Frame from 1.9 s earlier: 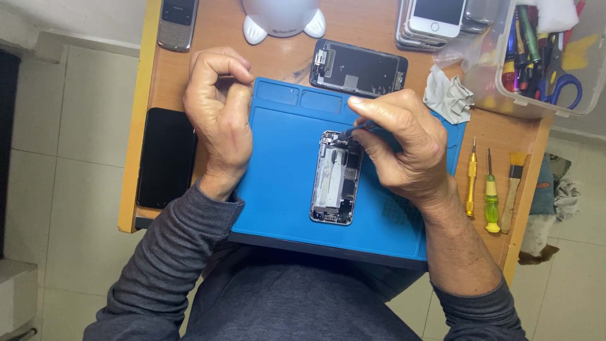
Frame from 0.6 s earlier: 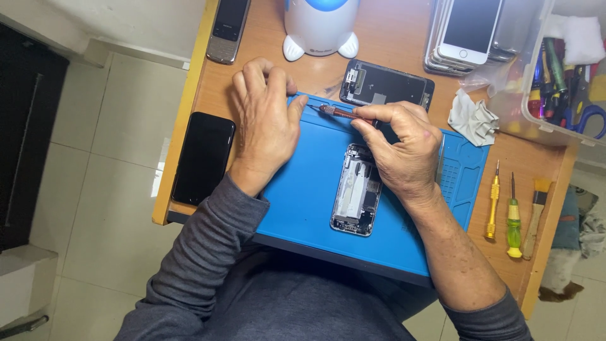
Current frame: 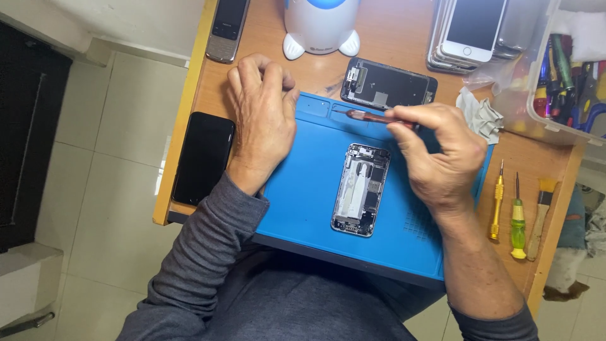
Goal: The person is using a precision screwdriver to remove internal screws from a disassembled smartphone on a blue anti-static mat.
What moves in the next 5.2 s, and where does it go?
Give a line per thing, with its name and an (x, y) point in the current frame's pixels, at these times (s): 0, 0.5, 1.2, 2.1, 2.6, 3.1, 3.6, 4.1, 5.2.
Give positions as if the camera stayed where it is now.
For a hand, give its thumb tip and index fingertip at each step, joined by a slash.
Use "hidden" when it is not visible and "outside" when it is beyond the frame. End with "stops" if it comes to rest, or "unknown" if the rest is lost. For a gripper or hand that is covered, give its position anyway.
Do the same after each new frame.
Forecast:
copper-red precision screwdriver: (371, 117) (420, 135) (386, 146) (375, 149) (367, 148) (365, 145) (367, 145) (365, 146) (374, 143)
left hand: (293, 95)/(287, 88) (307, 86)/(300, 94) (343, 168)/(332, 152) stops
right hand: (391, 118)/(397, 111) (431, 121)/(448, 102) (389, 140)/(399, 126) (373, 146)/(384, 130) (363, 143)/(363, 125) (369, 142)/(362, 121) (371, 136)/(367, 119) (367, 141)/(367, 123) (378, 139)/(379, 120)

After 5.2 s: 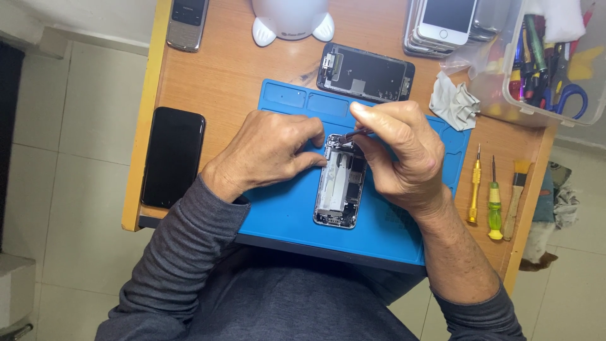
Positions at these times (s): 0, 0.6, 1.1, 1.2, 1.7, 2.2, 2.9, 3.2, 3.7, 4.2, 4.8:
copper-red precision screwdriver: (354, 134) (364, 122) (320, 106) (321, 106) (322, 109) (328, 109) (340, 109) (350, 109) (444, 128) (424, 166) (392, 180)
left hand: (325, 162)/(313, 143) (262, 69)/(262, 73) (267, 85)/(261, 82) (268, 86)/(261, 82) (282, 95)/(264, 86) (271, 88)/(263, 82) (273, 86)/(267, 82) (267, 75)/(265, 81) (278, 73)/(271, 83) (335, 195)/(336, 181) (340, 217)/(339, 190)
right hand: (358, 130)/(358, 111) (369, 119)/(380, 111) (335, 109)/(342, 108) (334, 109)/(340, 108) (333, 110)/(338, 109) (341, 112)/(347, 111) (350, 111)/(359, 109) (358, 109)/(370, 106) (442, 129)/(461, 135) (410, 174)/(419, 181) (426, 171)/(432, 159)

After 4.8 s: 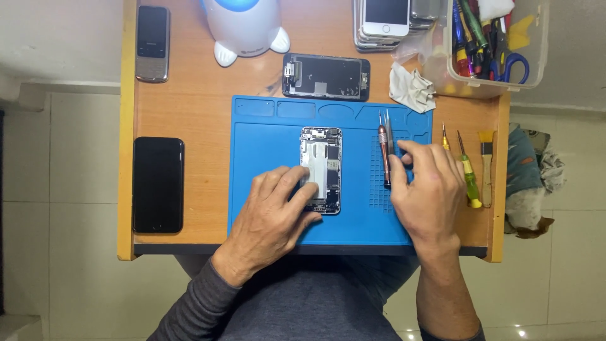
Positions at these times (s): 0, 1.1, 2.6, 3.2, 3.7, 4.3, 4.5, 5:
metal tweezers: (390, 137) (361, 122) (338, 118) (337, 121) (338, 118) (297, 100) (252, 82) (229, 82)
tiny silver metal bracket: (320, 135) (320, 135) (320, 135) (320, 135) (315, 136) (285, 122) (257, 105) (238, 103)
left hand: (323, 213)/(317, 188) (411, 302)/(417, 301) (410, 300)/(418, 307) (409, 298)/(419, 307) (409, 304)/(418, 306) (412, 305)/(419, 303) stops
right hand: (396, 156)/(398, 144) (362, 136)/(359, 119) (319, 132)/(319, 126) (319, 134)/(319, 130) (320, 133)/(321, 127) (288, 117)/(290, 111) (253, 97)/(254, 94) (235, 96)/(235, 91)

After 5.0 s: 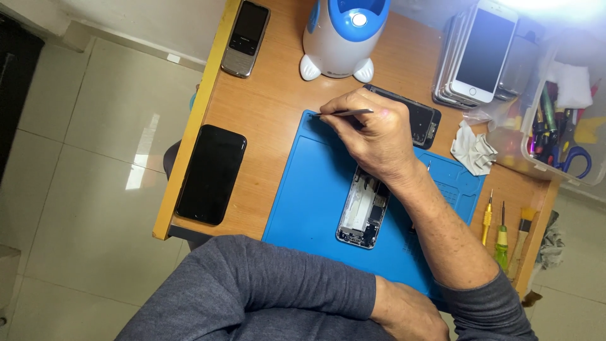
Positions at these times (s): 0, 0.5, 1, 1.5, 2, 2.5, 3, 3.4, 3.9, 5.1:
copper-red precision screwdriver: (414, 227) (414, 227) (414, 227) (414, 227) (414, 227) (414, 227) (426, 200) (478, 204) (434, 164) (409, 164)
metal tweezers: (345, 113) (355, 112) (516, 209) (476, 210) (475, 196) stops
right hand: (321, 115)/(324, 111) (329, 113)/(333, 110) (467, 189)/(470, 176) (450, 214)/(453, 195) (429, 214)/(457, 190) (398, 224)/(410, 200) (419, 233)/(414, 223) (474, 200)/(478, 200) (445, 164)/(446, 160) (408, 164)/(414, 158)

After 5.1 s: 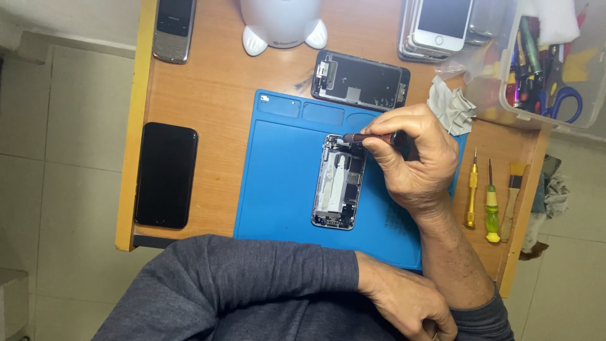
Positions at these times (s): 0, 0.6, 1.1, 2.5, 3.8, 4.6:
copper-red precision screwdriver: (371, 137) (363, 139) (361, 138) (350, 133) (353, 139) (358, 138)
left hand: (428, 340)/outside (425, 334)/(420, 338) (424, 334)/(421, 339) outside/(422, 340) outside/(413, 340) (382, 303)/(375, 295)
right hand: (368, 138)/(376, 130) (359, 138)/(369, 132) (349, 135)/(367, 133) (350, 134)/(352, 108) (360, 133)/(360, 109) (362, 137)/(366, 116)

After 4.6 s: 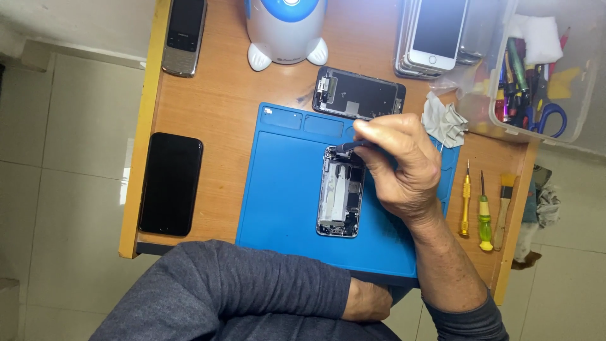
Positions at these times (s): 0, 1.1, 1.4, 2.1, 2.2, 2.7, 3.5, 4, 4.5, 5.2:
copper-red precision screwdriver: (354, 145) (360, 142) (358, 141) (364, 142) (367, 141) (362, 143) (389, 124) (389, 122) (382, 121) (381, 123)
left hand: (378, 309)/(371, 302) (374, 309)/(370, 304) (374, 309)/(370, 305) (374, 309)/(370, 306) (375, 309)/(370, 306) (375, 309)/(370, 306) (374, 307)/(369, 306) outside (307, 135)/(323, 132) (326, 133)/(338, 127)
right hand: (358, 144)/(361, 125) (361, 139)/(361, 118) (360, 139)/(361, 120) (369, 138)/(371, 119) (371, 137)/(374, 118) (365, 139)/(366, 122) (400, 121)/(416, 105) (394, 115)/(411, 108) (387, 114)/(405, 106) (385, 117)/(403, 112)

